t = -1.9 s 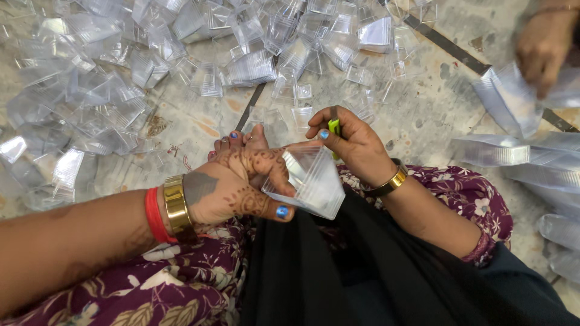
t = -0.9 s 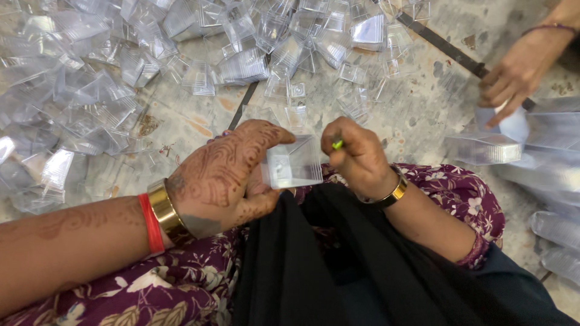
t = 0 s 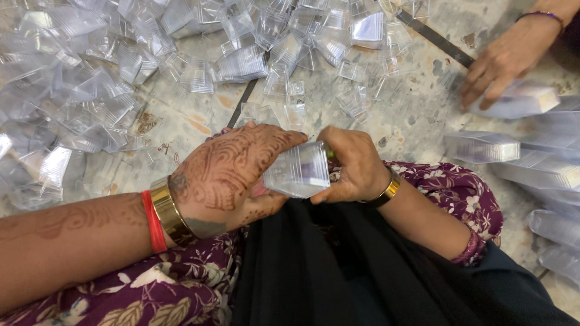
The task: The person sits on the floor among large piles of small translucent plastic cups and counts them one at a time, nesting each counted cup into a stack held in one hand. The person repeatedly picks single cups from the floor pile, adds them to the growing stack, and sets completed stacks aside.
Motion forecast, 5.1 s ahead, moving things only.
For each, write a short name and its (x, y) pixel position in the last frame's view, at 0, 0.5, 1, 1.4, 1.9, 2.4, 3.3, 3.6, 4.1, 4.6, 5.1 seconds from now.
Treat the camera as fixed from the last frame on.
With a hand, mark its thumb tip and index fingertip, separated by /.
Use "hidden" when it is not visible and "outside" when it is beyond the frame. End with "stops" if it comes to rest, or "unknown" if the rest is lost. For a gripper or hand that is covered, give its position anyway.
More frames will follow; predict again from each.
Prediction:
stack of clear plastic cups: (297, 169) (290, 155) (297, 145) (327, 138) (320, 155) (313, 144) (328, 125) (309, 145) (296, 167) (290, 173) (317, 150)
neon green cutter knife: (330, 154) (329, 149) (328, 143) (335, 139) (327, 129) (324, 127) (347, 112) (328, 133) (322, 158) (318, 164) (321, 156)
short stack of clear cups: (199, 75) (199, 75) (199, 75) (199, 75) (210, 99) (297, 124) (288, 90) (280, 133) hidden hidden hidden
single clear plastic cup: hidden hidden hidden hidden hidden hidden hidden hidden hidden (267, 173) (236, 123)
left hand: (284, 200)/(306, 133) (280, 187)/(287, 123) (287, 169)/(268, 124) (210, 132)/(213, 105) (213, 103)/(214, 92) (277, 116)/(283, 115) (267, 102)/(268, 105) (267, 138)/(278, 139) (261, 175)/(267, 171) (261, 180)/(265, 172) (218, 127)/(222, 114)
right hand: (313, 204)/(324, 149) (311, 181)/(327, 162) (310, 144)/(302, 113) (346, 108)/(322, 115) (306, 133)/(309, 129) (300, 135)/(296, 103) (320, 128)/(315, 89) (307, 153)/(296, 111) (298, 178)/(285, 141) (292, 184)/(280, 147) (339, 115)/(311, 116)

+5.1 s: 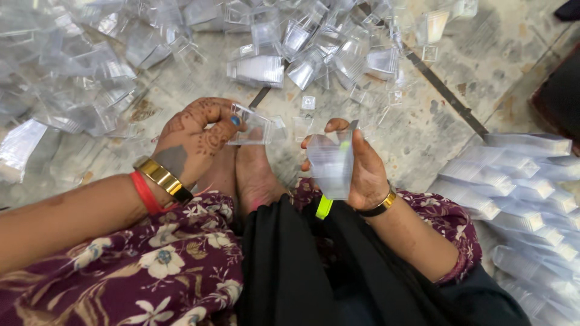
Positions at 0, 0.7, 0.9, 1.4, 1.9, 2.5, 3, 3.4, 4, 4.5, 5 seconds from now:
stack of clear plastic cups: (332, 166) (310, 181) (325, 159) (343, 151) (342, 152) (321, 164) (319, 158) (326, 159) (312, 185) (319, 165) (325, 161)
neon green cutter knife: (335, 172) (318, 162) (340, 143) (361, 128) (359, 133) (338, 155) (343, 151) (346, 145) (318, 161) (332, 149) (342, 147)
left hand: (233, 128)/(238, 115) (284, 173)/(284, 162) (256, 122)/(252, 103) (149, 76)/(145, 44) (198, 111)/(188, 105) (297, 150)/(301, 140) (285, 132)/(289, 124) (272, 123)/(276, 113) (287, 165)/(295, 161) (291, 119)/(293, 112) (260, 62)/(253, 37)
right hand: (361, 136)/(329, 131) (302, 176)/(289, 144) (324, 151)/(312, 126) (353, 131)/(333, 109) (343, 137)/(330, 112) (316, 162)/(310, 134) (319, 159)/(314, 128) (333, 146)/(325, 125) (300, 174)/(291, 152) (315, 159)/(309, 126) (324, 154)/(312, 128)

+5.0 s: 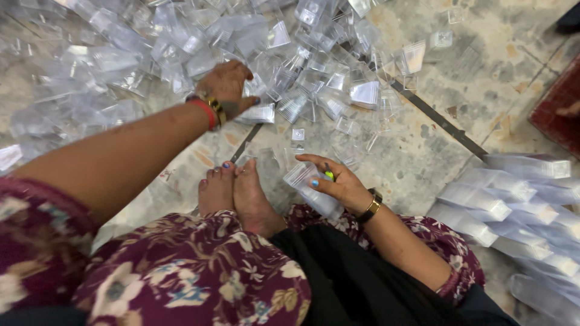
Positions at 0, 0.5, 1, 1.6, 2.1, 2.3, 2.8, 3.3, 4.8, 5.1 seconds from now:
stack of clear plastic cups: (314, 189) (323, 181) (309, 193) (312, 193) (337, 185) (336, 185) (340, 180) (344, 178) (311, 209) (294, 238)
neon green cutter knife: (329, 175) (338, 167) (324, 182) (324, 179) (321, 215) (320, 216) (322, 213) (325, 213) hidden (288, 217)
medium stack of clear cups: (256, 113) (256, 113) (256, 113) (256, 113) (256, 113) (256, 113) (261, 112) hidden (205, 136) (205, 136)
single clear plastic cup: hidden hidden hidden hidden hidden hidden hidden hidden (242, 172) (256, 206)
left hand: (255, 101)/(249, 80) (260, 145)/(272, 147) (279, 195)/(285, 186) (280, 196)/(287, 185) (257, 163)/(253, 142) (241, 159)/(242, 138) (248, 122)/(259, 117) (222, 117)/(220, 115) (230, 158)/(231, 152) (252, 193)/(254, 188)
right hand: (311, 183)/(301, 158) (318, 173)/(316, 142) (304, 192)/(296, 160) (306, 187)/(298, 156) (363, 142)/(324, 145) (363, 141)/(325, 145) (369, 142)/(335, 143) (378, 141)/(342, 140) (304, 186)/(292, 181) (276, 229)/(270, 218)

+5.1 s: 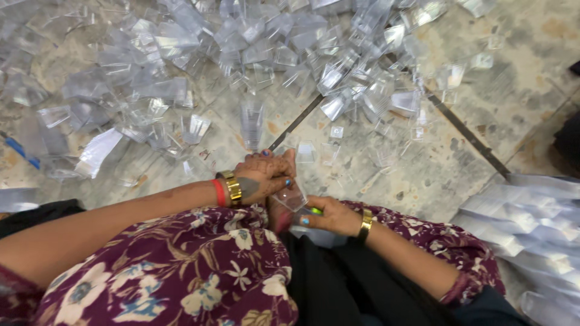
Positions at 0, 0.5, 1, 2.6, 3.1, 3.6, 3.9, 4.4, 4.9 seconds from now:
stack of clear plastic cups: (319, 232) (323, 210) (338, 201) outside outside (354, 248) (354, 248) (370, 263) (391, 273)
neon green cutter knife: (315, 211) (331, 190) hidden outside outside (371, 232) (379, 242) (372, 279) (363, 324)
medium stack of clear cups: (252, 123) (252, 123) (252, 123) hidden (382, 228) (341, 218) (348, 230) hidden hidden
single clear plastic cup: (290, 195) (300, 180) hidden hidden hidden hidden hidden hidden hidden
left hand: (289, 181)/(290, 177) (289, 174)/(289, 173) (276, 158)/(280, 152) unknown
right hand: (303, 220)/(296, 210) (319, 192)/(310, 178) (342, 181)/(331, 173) outside outside (343, 242)/(333, 204) (353, 260)/(346, 200) (416, 213)/(353, 198) (427, 203)/(383, 205)

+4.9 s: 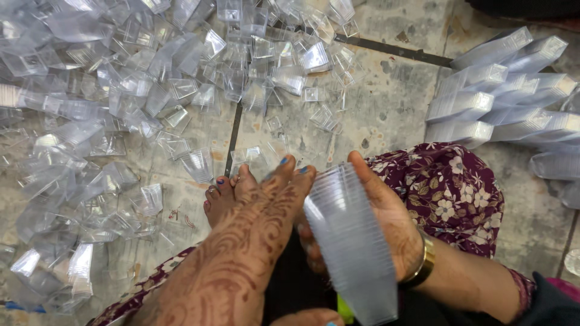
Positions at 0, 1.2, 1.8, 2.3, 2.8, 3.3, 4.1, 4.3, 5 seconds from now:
stack of clear plastic cups: (352, 243) (363, 263) (311, 192) (321, 194) (328, 173) (322, 176) (284, 197) (281, 185) (309, 178)
neon green cutter knife: (344, 308) outside hidden hidden (377, 130) (385, 142) (311, 164) (321, 166) (357, 158)
left hand: (323, 287)/(308, 172) (329, 312)/(319, 186) (300, 214)/(286, 161) (338, 231)/(291, 164) (328, 222)/(282, 176) (334, 222)/(279, 170) (180, 136)/(174, 110) (248, 152)/(234, 127) (305, 217)/(267, 103)
right hand: (357, 154)/(306, 187) (378, 172)/(296, 185) (380, 148)/(309, 104) (343, 143)/(288, 163) (385, 165)/(352, 125) (344, 210)/(369, 137) (315, 216)/(291, 152) (311, 213)/(302, 132) (329, 235)/(332, 125)

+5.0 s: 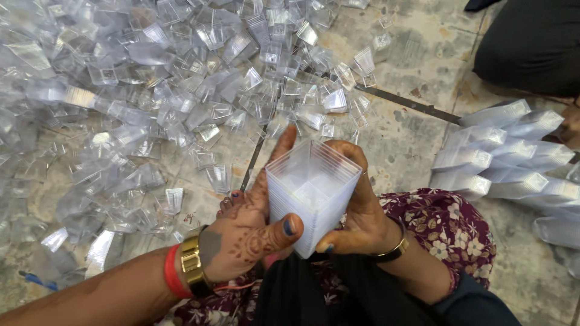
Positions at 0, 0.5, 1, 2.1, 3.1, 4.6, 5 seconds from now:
stack of clear plastic cups: (311, 195) (307, 193) (316, 203) (328, 218) (327, 216) (320, 209) (215, 171)
neon green cutter knife: (353, 185) (380, 181) (382, 170) (385, 182) hidden (363, 216) (296, 200)
left hand: (302, 221)/(287, 131) (302, 244)/(309, 157) (300, 242)/(346, 187) (312, 230)/(373, 207) (320, 238)/(373, 212) (328, 233)/(360, 185) (214, 146)/(218, 155)
right hand: (321, 247)/(336, 155) (389, 190)/(371, 169) (399, 180)/(366, 167) (368, 275)/(376, 175) (358, 240)/(358, 189) (353, 231)/(351, 197) (286, 212)/(297, 198)

